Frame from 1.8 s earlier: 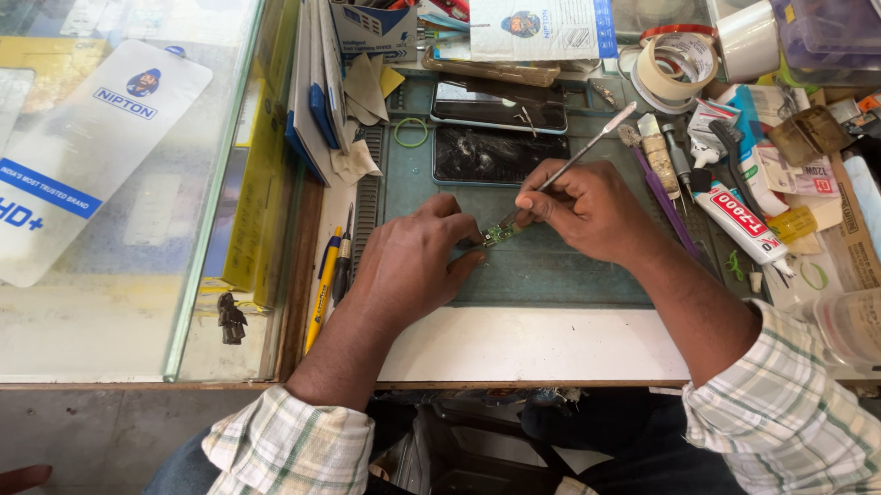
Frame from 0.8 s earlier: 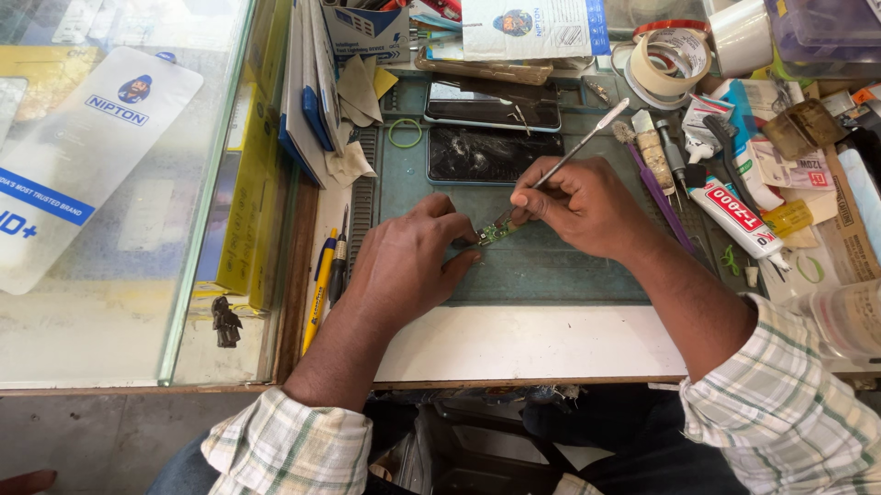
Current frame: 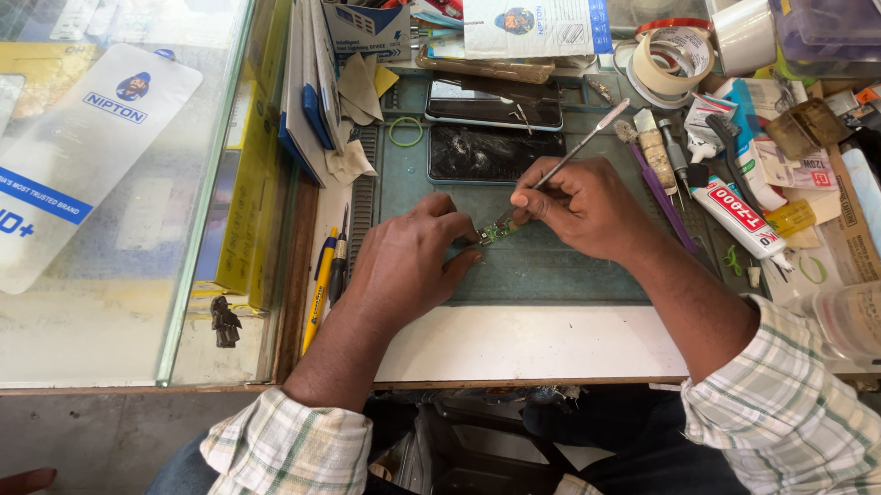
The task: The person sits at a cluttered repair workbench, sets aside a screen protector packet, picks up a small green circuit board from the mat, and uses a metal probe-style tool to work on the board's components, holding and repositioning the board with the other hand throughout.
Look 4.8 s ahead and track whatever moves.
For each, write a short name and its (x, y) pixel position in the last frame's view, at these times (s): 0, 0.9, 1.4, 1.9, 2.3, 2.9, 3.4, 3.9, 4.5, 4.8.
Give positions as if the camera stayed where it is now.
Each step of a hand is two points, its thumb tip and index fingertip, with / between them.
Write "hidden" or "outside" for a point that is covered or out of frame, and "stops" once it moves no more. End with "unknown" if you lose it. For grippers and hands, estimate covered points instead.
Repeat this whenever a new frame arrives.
right hand: (517, 199)/(520, 203) (519, 200)/(521, 202) (514, 206)/(514, 207) (517, 205)/(516, 208) (514, 207)/(513, 209) (514, 206)/(511, 206) (514, 206)/(511, 207) (510, 213)/(509, 211) stops

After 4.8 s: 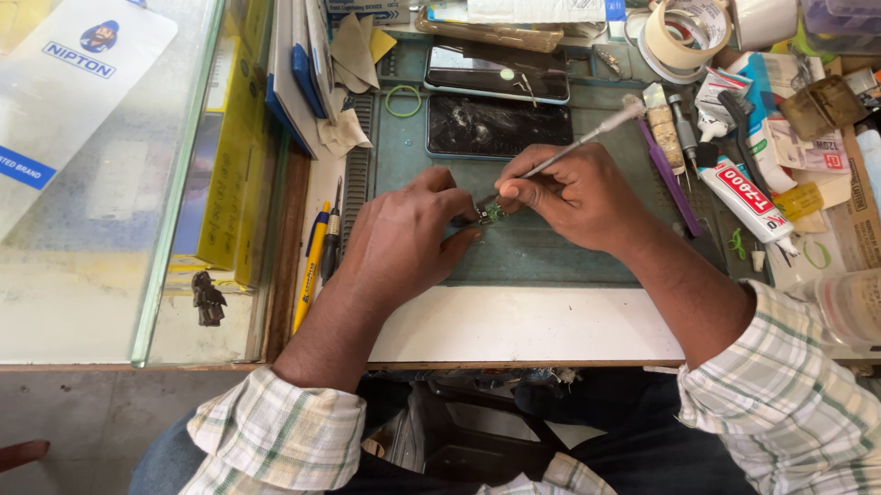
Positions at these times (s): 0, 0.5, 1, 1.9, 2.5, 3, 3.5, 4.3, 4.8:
long metal probe tool: (559, 155) (562, 145) (560, 149) (560, 151) (560, 141) stops

